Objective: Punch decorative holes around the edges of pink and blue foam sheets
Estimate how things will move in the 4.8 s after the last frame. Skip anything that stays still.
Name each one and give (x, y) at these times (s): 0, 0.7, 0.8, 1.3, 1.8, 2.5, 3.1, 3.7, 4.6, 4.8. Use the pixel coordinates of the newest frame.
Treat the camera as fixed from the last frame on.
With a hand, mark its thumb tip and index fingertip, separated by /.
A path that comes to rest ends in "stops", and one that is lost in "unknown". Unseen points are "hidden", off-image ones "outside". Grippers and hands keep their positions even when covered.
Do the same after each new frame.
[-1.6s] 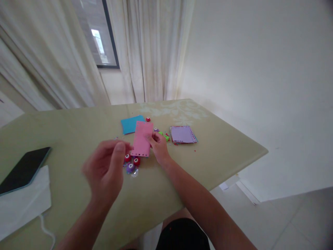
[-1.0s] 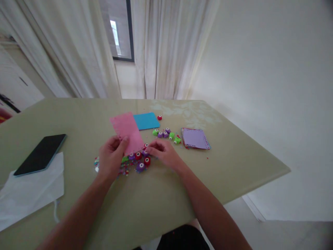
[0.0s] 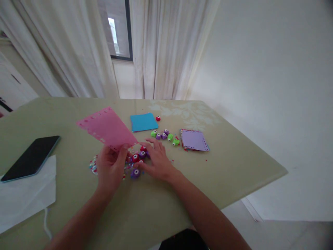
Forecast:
pink foam sheet: (108, 129) (105, 127) (108, 128) (118, 131) (121, 133) (136, 134) (138, 135) (139, 135) (127, 130) (130, 136)
purple craft punch: hidden (144, 148) (144, 148) (147, 150) (150, 143) (147, 150) (146, 150) (147, 150) (162, 139) (162, 139)
purple craft punch: hidden hidden hidden (151, 156) (151, 156) (151, 156) (151, 156) (151, 156) (151, 156) (153, 150)
left hand: (128, 145)/(125, 150) (124, 143)/(122, 148) (125, 143)/(123, 148) (130, 145)/(129, 151) (136, 147)/(134, 148) (142, 150)/(140, 148) (144, 150)/(144, 151) (144, 152)/(143, 152) (136, 146)/(134, 146) (137, 147)/(134, 146)
right hand: (132, 168)/(139, 144) (144, 149)/(141, 142) (147, 149)/(141, 145) (143, 152)/(143, 148) (153, 137)/(152, 141) (140, 157)/(143, 148) (141, 152)/(141, 152) (138, 152)/(142, 155) (148, 166)/(148, 157) (151, 153)/(151, 151)

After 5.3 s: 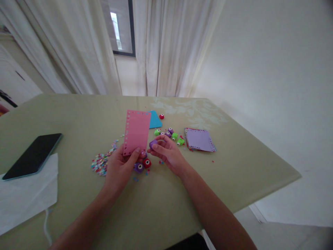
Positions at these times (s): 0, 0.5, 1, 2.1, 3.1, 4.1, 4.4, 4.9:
pink foam sheet: (137, 132) (136, 137) (141, 138) (132, 134) (139, 137) (144, 140) stops
purple craft punch: (154, 144) (152, 147) (150, 149) (164, 143) stops
red craft punch: (147, 164) (147, 164) (147, 164) (147, 164) (154, 143) (153, 147) stops
left hand: (143, 148)/(140, 148) (146, 153)/(145, 154) (149, 153)/(146, 152) (139, 146)/(138, 151) (143, 151)/(142, 152) (147, 156)/(146, 160) stops
right hand: (153, 145)/(154, 141) (146, 152)/(150, 147) (145, 153)/(145, 150) (163, 143)/(160, 136) (149, 149)/(153, 140) (150, 146)/(150, 146) (149, 148)/(150, 147) (146, 152)/(150, 148)

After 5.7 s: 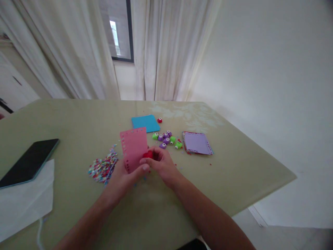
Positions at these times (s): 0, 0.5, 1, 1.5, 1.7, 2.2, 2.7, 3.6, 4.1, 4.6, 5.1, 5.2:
pink foam sheet: (135, 148) (134, 147) (121, 143) (121, 139) (120, 139) (125, 141) (139, 146) (141, 149) stops
red craft punch: (148, 156) (146, 156) (153, 148) (160, 149) stops
purple craft punch: (138, 173) (138, 173) (138, 173) (138, 173) (138, 173) (153, 149) (153, 151) (150, 153) stops
left hand: (149, 160)/(149, 154) (152, 162)/(150, 156) (132, 145)/(138, 145) (136, 148)/(138, 149) (136, 148)/(138, 148) (140, 149)/(140, 150) (146, 156)/(146, 164) (147, 158)/(144, 150) (143, 154)/(145, 152) stops
right hand: (138, 161)/(144, 158) (137, 162)/(144, 157) (150, 150)/(149, 144) (155, 147)/(154, 145) (132, 179)/(135, 167) (151, 149)/(150, 145) (151, 151)/(152, 149) (147, 153)/(147, 150) (144, 155)/(147, 155) (145, 156)/(144, 153) stops

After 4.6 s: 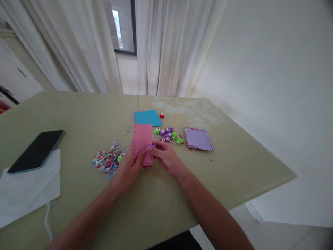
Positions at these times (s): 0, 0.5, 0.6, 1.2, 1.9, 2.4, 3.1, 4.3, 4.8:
pink foam sheet: (143, 144) (144, 143) (143, 143) (138, 144) (129, 139) (138, 145) (151, 154) (152, 166) (129, 143)
purple craft punch: (151, 148) (151, 148) (151, 148) (149, 150) (160, 140) (166, 141) hidden hidden hidden
left hand: (147, 149)/(148, 144) (147, 149)/(148, 143) (146, 148)/(148, 143) (153, 154)/(152, 149) (135, 140)/(137, 148) unknown
right hand: (147, 149)/(146, 147) (145, 150)/(146, 147) (145, 149)/(146, 147) (141, 154)/(143, 150) (153, 142)/(155, 137) (157, 141)/(161, 130) (145, 172)/(158, 142) (146, 162)/(146, 142) (163, 141)/(160, 127)

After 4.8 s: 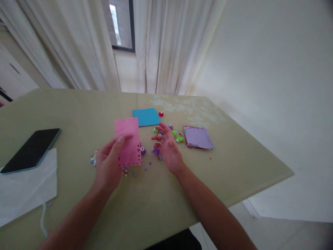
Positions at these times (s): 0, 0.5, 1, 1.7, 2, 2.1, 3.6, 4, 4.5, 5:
pink foam sheet: (128, 142) (129, 140) (136, 145) (136, 144) (135, 143) (136, 144) (134, 147) (133, 149) (136, 150) (137, 148)
purple craft punch: (143, 151) (143, 151) (154, 139) (151, 143) (151, 143) (151, 144) (145, 146) (145, 147) (147, 148) (147, 149)
left hand: (126, 137)/(130, 137) (133, 142)/(112, 124) (141, 145)/(134, 136) (140, 145)/(133, 137) (140, 145)/(133, 137) (141, 145)/(133, 136) (149, 147)/(143, 140) (151, 151)/(146, 144) (150, 152)/(147, 148) (151, 153)/(150, 148)
right hand: (163, 140)/(159, 125) (141, 155)/(141, 147) (149, 144)/(153, 134) (143, 151)/(149, 138) (143, 151)/(148, 139) (142, 151)/(148, 139) (144, 148)/(145, 140) (144, 150)/(146, 144) (138, 157)/(142, 143) (137, 156)/(141, 149)

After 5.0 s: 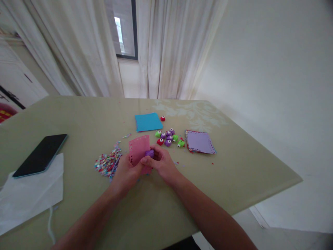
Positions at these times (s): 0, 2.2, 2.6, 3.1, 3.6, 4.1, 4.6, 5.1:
pink foam sheet: (139, 153) (136, 153) (139, 153) (142, 158) (143, 159) (141, 159) (141, 158) (138, 158)
red craft punch: hidden (155, 143) (152, 146) (152, 148) (151, 150) (149, 151) (148, 152) (146, 150)
left hand: (153, 158)/(152, 153) (139, 149)/(139, 151) (142, 151)/(142, 155) (143, 155)/(144, 157) (144, 150)/(146, 146) (144, 149)/(145, 148) (144, 148)/(144, 146) (151, 152)/(149, 149)
right hand: (139, 161)/(144, 154) (151, 145)/(151, 140) (150, 145)/(150, 145) (148, 147)/(150, 147) (146, 151)/(152, 148) (147, 149)/(149, 149) (147, 148)/(149, 149) (147, 149)/(147, 143)

